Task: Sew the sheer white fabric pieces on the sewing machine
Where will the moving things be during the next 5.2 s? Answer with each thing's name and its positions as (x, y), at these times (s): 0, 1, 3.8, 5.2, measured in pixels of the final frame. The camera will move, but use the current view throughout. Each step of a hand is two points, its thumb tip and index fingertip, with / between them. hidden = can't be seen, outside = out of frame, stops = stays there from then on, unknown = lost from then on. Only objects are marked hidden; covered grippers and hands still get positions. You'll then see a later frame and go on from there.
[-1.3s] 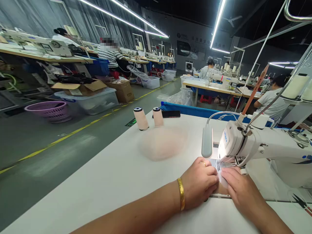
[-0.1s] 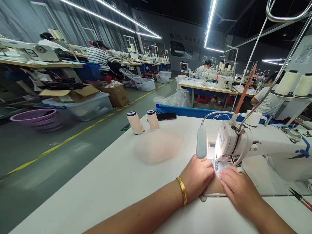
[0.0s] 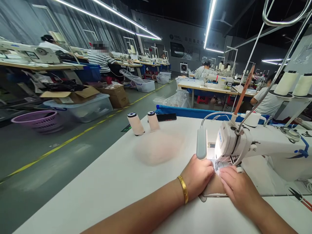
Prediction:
sheer white fabric piece: hidden hidden (237, 200) (227, 220)
right hand: (225, 177)/(218, 180) (223, 186)/(211, 183) (254, 214)/(248, 215) (233, 195)/(232, 209)

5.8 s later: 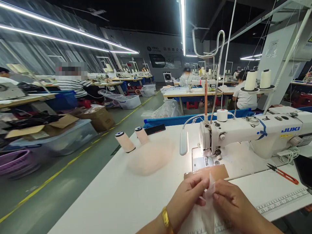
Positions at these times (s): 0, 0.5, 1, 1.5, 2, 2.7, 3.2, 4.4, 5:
sheer white fabric piece: (206, 209) (213, 203) (211, 206) (213, 198) stops
left hand: (212, 180)/(208, 194) (207, 185)/(199, 194) (212, 187)/(205, 181) (209, 177)/(205, 178) (208, 175)/(207, 182) (209, 177)/(205, 175) (208, 178)/(204, 177) (207, 175)/(206, 181) (209, 176)/(208, 175)
right hand: (212, 194)/(212, 209) (221, 183)/(219, 196) (223, 187)/(226, 197) (209, 173)/(211, 175) (208, 173)/(210, 176) (210, 173)/(211, 180) (210, 175)/(212, 182) (210, 174)/(207, 177) (209, 169)/(211, 175)

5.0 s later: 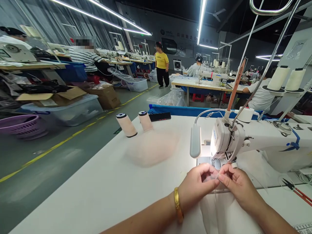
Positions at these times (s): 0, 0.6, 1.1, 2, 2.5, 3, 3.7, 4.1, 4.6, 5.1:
sheer white fabric piece: (219, 209) (221, 215) (219, 204) (218, 194) (219, 193) (215, 193) (218, 181) (217, 196) (215, 184) (217, 171)
left hand: (219, 182)/(217, 180) (228, 194)/(216, 196) (208, 180)/(212, 178) (214, 183)/(214, 179) (215, 185)/(214, 178) (204, 182)/(209, 187) (218, 180)/(212, 188) (214, 190)/(217, 195) (213, 179)/(215, 182) (207, 170)/(214, 175)
right hand: (219, 173)/(220, 180) (223, 186)/(226, 195) (219, 173)/(220, 178) (225, 173)/(216, 172) (226, 172)/(215, 167) (221, 186)/(220, 194) (225, 175)/(227, 187) (219, 196)/(221, 197) (217, 189)/(219, 186) (223, 169)/(219, 176)

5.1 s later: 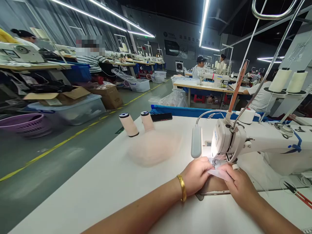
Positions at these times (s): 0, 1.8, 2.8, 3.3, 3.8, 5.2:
sheer white fabric piece: (218, 172) (215, 171) (215, 185) (216, 186) (215, 195) (211, 165)
left hand: (208, 171)/(215, 176) (209, 169)/(211, 176) (209, 181)/(208, 188) (211, 181)/(211, 185) (210, 194)/(213, 202) (208, 172)/(208, 160)
right hand: (223, 170)/(219, 177) (221, 178)/(214, 175) (227, 185)/(219, 188) (227, 179)/(219, 180) (227, 193)/(216, 194) (225, 177)/(215, 169)

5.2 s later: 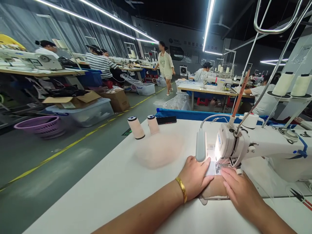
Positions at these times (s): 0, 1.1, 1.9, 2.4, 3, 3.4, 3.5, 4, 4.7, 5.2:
sheer white fabric piece: (214, 169) (213, 214) (218, 209) (219, 208) (218, 207) (217, 208) (217, 208) (218, 210) (222, 210) (220, 205)
left hand: (211, 176)/(211, 164) (205, 183)/(207, 189) (211, 187)/(224, 180) (215, 180)/(223, 179) (213, 178)/(221, 180) (212, 177)/(217, 183) (212, 177)/(216, 183) (212, 182)/(218, 187) (212, 187)/(215, 189) (217, 185)/(212, 197)
right hand: (229, 182)/(219, 173) outside/(221, 219) (223, 186)/(223, 194) (223, 184)/(223, 193) (223, 184)/(223, 194) (222, 184)/(223, 194) (222, 184)/(222, 192) (225, 188)/(222, 192) (223, 181)/(226, 185) (227, 185)/(223, 192)

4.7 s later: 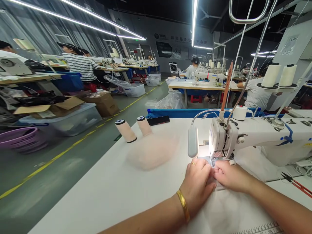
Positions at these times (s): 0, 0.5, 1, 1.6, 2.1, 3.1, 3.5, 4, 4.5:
sheer white fabric piece: (219, 200) (216, 195) (218, 197) (217, 190) (217, 186) (219, 170) (216, 179) (215, 176) (214, 172)
left hand: (208, 180)/(211, 182) (213, 178)/(208, 189) (207, 181)/(216, 186) (213, 176)/(211, 181) (213, 176)/(211, 177) (212, 170)/(213, 174) (210, 179)/(213, 184) (210, 175)/(214, 177) (208, 171)/(212, 175)
right hand: (218, 174)/(221, 177) (223, 176)/(219, 184) (221, 176)/(215, 184) (221, 174)/(212, 173) (223, 171)/(213, 167) (223, 168)/(222, 177) (220, 188)/(224, 191) (221, 181)/(219, 183) (220, 178)/(215, 177)

